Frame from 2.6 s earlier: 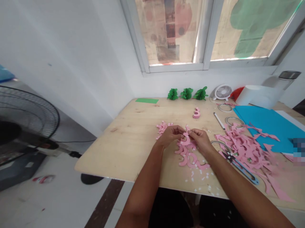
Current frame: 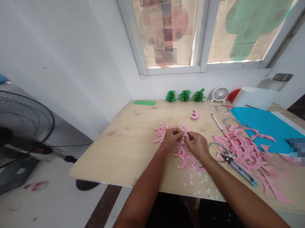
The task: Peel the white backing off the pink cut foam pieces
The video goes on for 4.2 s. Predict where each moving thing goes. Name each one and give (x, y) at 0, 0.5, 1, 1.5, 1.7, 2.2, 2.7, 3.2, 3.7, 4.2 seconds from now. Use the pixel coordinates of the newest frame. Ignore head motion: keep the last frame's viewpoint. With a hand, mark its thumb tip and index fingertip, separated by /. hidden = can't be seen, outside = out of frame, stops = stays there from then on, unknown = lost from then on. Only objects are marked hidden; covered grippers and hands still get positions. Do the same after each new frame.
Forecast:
pink foam number 3 cutout: (185, 133) (185, 132) (185, 132) (184, 132) (184, 132) (184, 132) (185, 132) (188, 137) (190, 141) (190, 142)
left hand: (184, 134)/(183, 136) (184, 133)/(183, 136) (185, 133)/(183, 136) (184, 133)/(183, 135) (184, 132)/(182, 135) (183, 131)/(182, 134) (185, 133)/(184, 135) (187, 135)/(185, 137) (190, 139)/(188, 141) (190, 140)/(189, 142)
right hand: (187, 137)/(186, 140) (187, 136)/(186, 136) (187, 136)/(186, 137) (187, 136)/(186, 135) (187, 136)/(185, 135) (187, 135)/(186, 138) (186, 134)/(186, 138) (189, 132)/(188, 135) stops

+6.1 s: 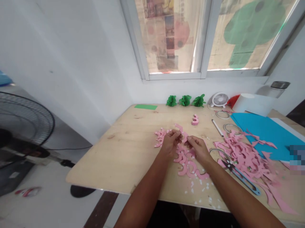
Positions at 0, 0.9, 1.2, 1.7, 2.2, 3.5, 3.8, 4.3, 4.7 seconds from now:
left hand: (180, 133)/(179, 136) (182, 137)/(180, 140) (182, 138)/(180, 141) (183, 138)/(180, 140) (184, 139)/(181, 141) (183, 138)/(180, 139) (179, 136)/(178, 137) (175, 136)/(175, 138) (182, 136)/(180, 137)
right hand: (187, 139)/(186, 145) (187, 143)/(186, 139) (191, 141)/(192, 137) (190, 141)/(189, 140) (190, 142)/(188, 141) (189, 141)/(188, 142) (194, 136)/(193, 139) (187, 142)/(187, 143) (190, 139)/(187, 141)

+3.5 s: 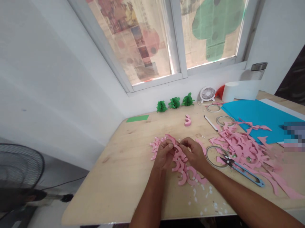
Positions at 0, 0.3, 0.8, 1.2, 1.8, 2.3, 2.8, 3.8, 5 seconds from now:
pink foam number 3 cutout: (174, 143) (171, 144) (166, 145) (174, 143) (177, 142) (180, 143) (179, 146) (178, 150) (177, 146)
left hand: (174, 145)/(172, 147) (169, 144)/(169, 145) (165, 145)/(166, 147) (173, 143)/(172, 145) (176, 145)/(176, 147) (181, 146)/(181, 144) (176, 142)/(177, 143) (174, 141)/(174, 144) (175, 143)/(177, 142)
right hand: (181, 146)/(180, 147) (185, 140)/(185, 143) (180, 148)/(179, 149) (181, 145)/(179, 147) (182, 144)/(180, 144) (183, 143)/(183, 145) (182, 146)/(180, 148) (180, 146)/(179, 148) (178, 149)/(177, 148)

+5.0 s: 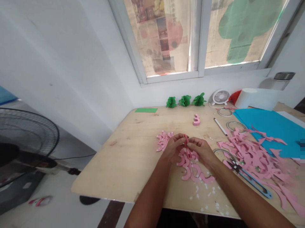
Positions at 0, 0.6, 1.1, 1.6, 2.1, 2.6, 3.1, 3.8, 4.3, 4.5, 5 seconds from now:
right hand: (188, 145)/(186, 144) (187, 145)/(185, 144) (189, 144)/(186, 143) (189, 144)/(187, 144) (188, 143)/(186, 144) (188, 143)/(190, 147) (190, 143)/(191, 147) (191, 143)/(192, 147) (193, 142)/(191, 141) stops

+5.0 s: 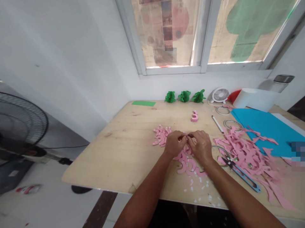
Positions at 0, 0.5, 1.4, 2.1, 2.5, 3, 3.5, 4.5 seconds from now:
right hand: (189, 137)/(189, 138) (190, 137)/(189, 139) (190, 137)/(190, 139) (191, 137)/(190, 139) (190, 137)/(190, 139) (191, 138)/(190, 140) (196, 135)/(194, 137) (189, 137)/(188, 135)

